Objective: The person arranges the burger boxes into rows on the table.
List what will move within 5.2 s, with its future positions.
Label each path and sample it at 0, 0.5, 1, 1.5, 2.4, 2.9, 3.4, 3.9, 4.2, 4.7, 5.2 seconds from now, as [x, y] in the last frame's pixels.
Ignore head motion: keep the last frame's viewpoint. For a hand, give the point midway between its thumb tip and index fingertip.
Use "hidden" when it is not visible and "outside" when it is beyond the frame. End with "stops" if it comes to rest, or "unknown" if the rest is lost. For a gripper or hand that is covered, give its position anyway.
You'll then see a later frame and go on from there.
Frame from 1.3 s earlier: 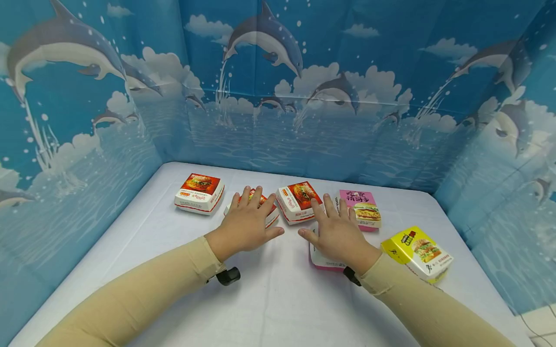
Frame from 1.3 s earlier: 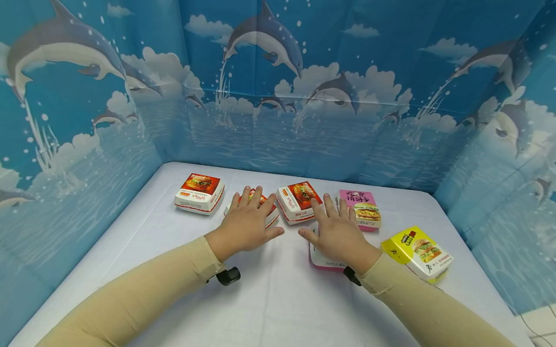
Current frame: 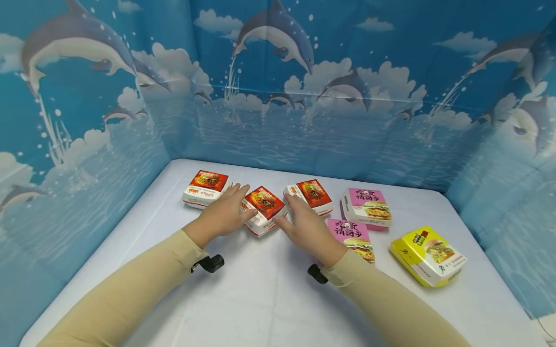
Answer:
red and white burger box: [262, 210] [262, 210] [259, 210] [259, 210] [256, 210] [252, 212] [247, 220] [244, 228] [243, 233] [240, 241] [239, 244]
left hand: [262, 198] [260, 200] [261, 203] [260, 204] [258, 205] [253, 208] [247, 215] [244, 223] [243, 228] [242, 236] [242, 239]
right hand: [288, 205] [281, 204] [278, 207] [278, 208] [276, 209] [272, 211] [268, 219] [265, 227] [264, 232] [262, 239] [262, 242]

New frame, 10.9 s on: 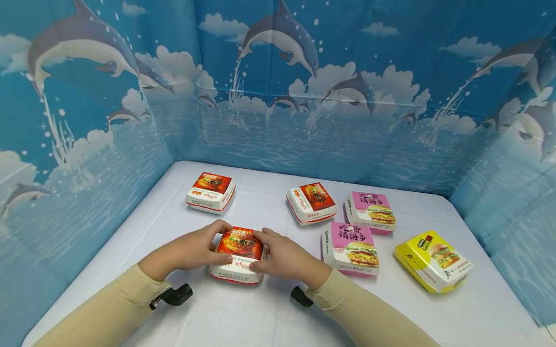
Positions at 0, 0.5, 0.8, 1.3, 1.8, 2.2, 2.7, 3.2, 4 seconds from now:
left hand: [241, 245] [241, 245] [241, 245] [241, 245] [242, 244] [242, 242] [235, 228] [212, 196] [206, 184]

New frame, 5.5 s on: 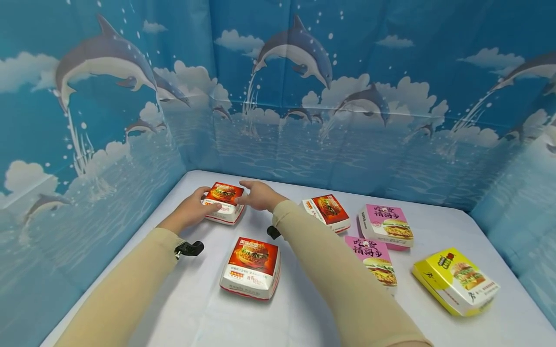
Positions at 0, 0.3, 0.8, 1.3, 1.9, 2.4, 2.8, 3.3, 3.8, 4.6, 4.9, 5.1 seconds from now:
red and white burger box: [223, 202] [225, 202] [225, 202] [227, 203] [229, 198] [238, 197] [249, 199] [258, 203] [263, 208] [264, 212] stops
left hand: [224, 196] [224, 196] [225, 197] [225, 198] [229, 194] [238, 193] [247, 194] [256, 197] [260, 201] [262, 205] stops
right hand: [245, 191] [245, 194] [245, 195] [245, 195] [247, 190] [257, 189] [266, 190] [275, 194] [280, 199] unknown

